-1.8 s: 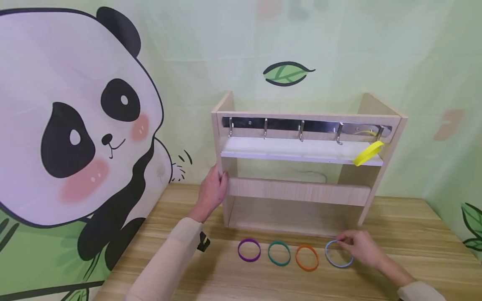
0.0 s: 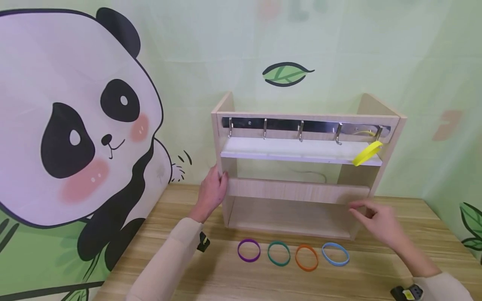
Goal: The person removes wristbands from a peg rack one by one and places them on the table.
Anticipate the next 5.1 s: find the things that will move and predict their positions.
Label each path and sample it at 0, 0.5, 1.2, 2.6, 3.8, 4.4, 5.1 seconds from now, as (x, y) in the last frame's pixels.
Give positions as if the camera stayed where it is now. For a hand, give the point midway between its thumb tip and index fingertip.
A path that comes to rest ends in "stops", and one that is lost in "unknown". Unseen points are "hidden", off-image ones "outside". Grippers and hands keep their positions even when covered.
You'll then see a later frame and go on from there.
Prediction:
yellow wristband: (368, 153) (368, 153) (368, 153) (366, 154) (381, 173) (374, 211) (371, 248)
right hand: (338, 206) (351, 190) (367, 161) (363, 145) (375, 154) (365, 193) (360, 228)

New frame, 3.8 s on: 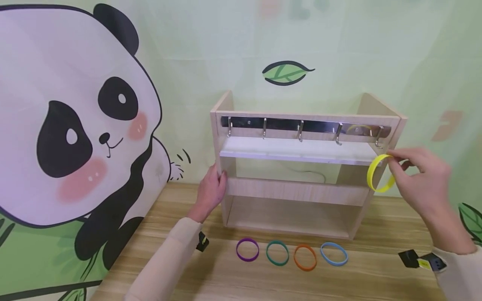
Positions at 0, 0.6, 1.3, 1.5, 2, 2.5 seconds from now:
yellow wristband: (381, 173) (373, 211) (370, 247) (370, 251) (368, 254) (366, 253)
right hand: (375, 154) (364, 194) (359, 228) (359, 232) (357, 235) (354, 235)

